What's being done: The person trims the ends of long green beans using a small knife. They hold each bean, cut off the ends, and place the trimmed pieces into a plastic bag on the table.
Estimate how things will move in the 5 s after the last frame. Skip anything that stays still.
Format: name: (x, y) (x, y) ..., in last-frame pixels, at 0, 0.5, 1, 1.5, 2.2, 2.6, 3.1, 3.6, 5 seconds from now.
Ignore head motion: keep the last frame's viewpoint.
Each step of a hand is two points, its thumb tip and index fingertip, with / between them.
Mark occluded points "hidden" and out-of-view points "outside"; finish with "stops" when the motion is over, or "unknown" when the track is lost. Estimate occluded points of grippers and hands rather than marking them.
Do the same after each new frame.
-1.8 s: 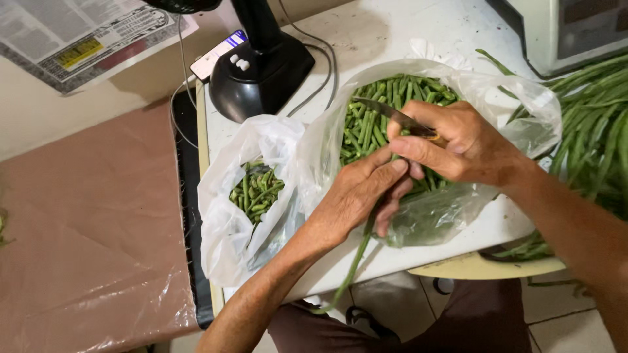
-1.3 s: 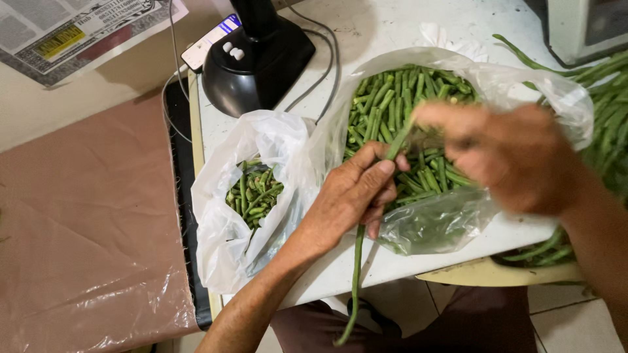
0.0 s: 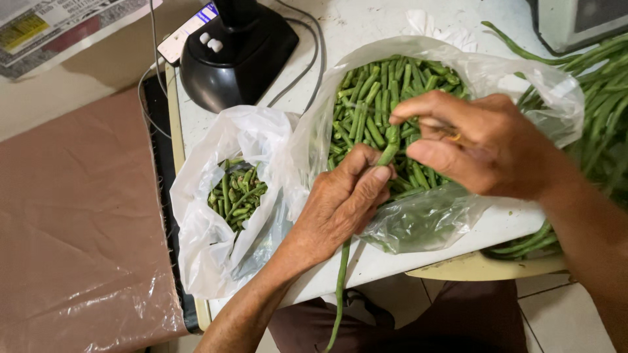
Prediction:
small knife: (434, 127) (434, 96) (378, 161) (397, 117) (415, 114) (464, 44) (381, 136) (369, 154) (374, 154)
long green bean: (347, 240) (352, 237) (342, 240) (335, 257) (337, 235) (334, 227) (324, 226) (326, 247) (328, 243)
left hand: (382, 172)/(382, 181) (381, 173)/(393, 183) (369, 169)/(385, 180) (381, 174)/(388, 175) (367, 159)/(387, 170) (360, 153)/(380, 161) (346, 145)/(368, 151) (363, 162)/(375, 168) (356, 163)/(375, 170)
right hand: (415, 143)/(404, 123) (424, 120)/(419, 115) (387, 170)/(379, 136) (417, 130)/(396, 87) (428, 128)/(408, 94) (440, 65)/(422, 42) (387, 141)/(354, 115) (382, 159)/(376, 137) (387, 163)/(370, 128)

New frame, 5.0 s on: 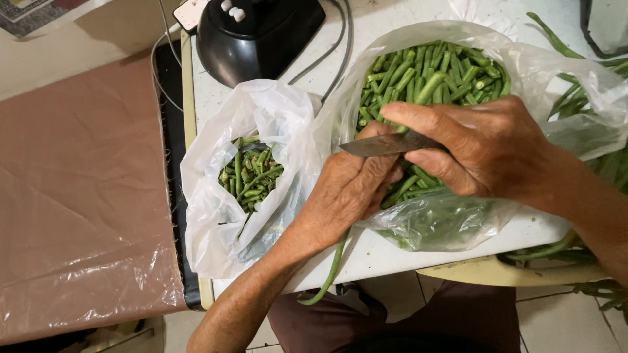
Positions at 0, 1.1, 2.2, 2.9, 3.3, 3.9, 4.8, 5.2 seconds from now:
small knife: (400, 143) (473, 61) (415, 102) (444, 126) (399, 154) (429, 106) (417, 151) (398, 139)
long green bean: (345, 233) (376, 174) (372, 192) (369, 165) (369, 183) (411, 151) (401, 134) (407, 143)
left hand: (384, 152)/(400, 160) (388, 151)/(410, 165) (401, 161)/(409, 165) (381, 139)/(402, 154) (388, 159)/(403, 171) (405, 156)/(406, 171) (389, 149)/(404, 168) (409, 162)/(414, 167)
right hand: (414, 154)/(399, 115) (471, 84)/(463, 57) (435, 116)/(421, 81) (453, 120)/(435, 90) (411, 161)/(408, 127) (439, 107)/(421, 73) (431, 151)/(417, 115) (415, 145)/(415, 129)

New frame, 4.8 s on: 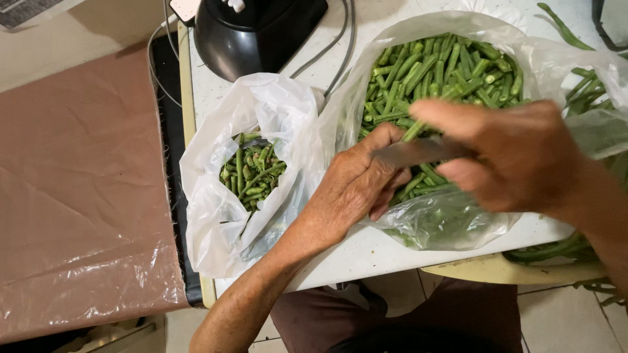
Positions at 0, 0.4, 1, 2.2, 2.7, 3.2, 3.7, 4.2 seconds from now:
small knife: (427, 150) (406, 137) (436, 140) (433, 106) (480, 105) (406, 151) (436, 104) (470, 111)
long green bean: (412, 132) (416, 141) (412, 156) (422, 147) (420, 136) (424, 126) (424, 146) (435, 133)
left hand: (400, 147)/(413, 167) (420, 161)/(423, 166) (409, 160)/(415, 179) (412, 161)/(411, 174) (395, 149)/(414, 172) (402, 155)/(416, 167) (414, 162)/(418, 168) (397, 145)/(401, 175)
right hand: (442, 150)/(428, 112) (424, 143)/(424, 126) (439, 149)/(430, 138) (453, 120)/(442, 78) (464, 117)/(459, 99) (429, 164)/(420, 127) (459, 119)/(447, 85) (471, 124)/(476, 107)

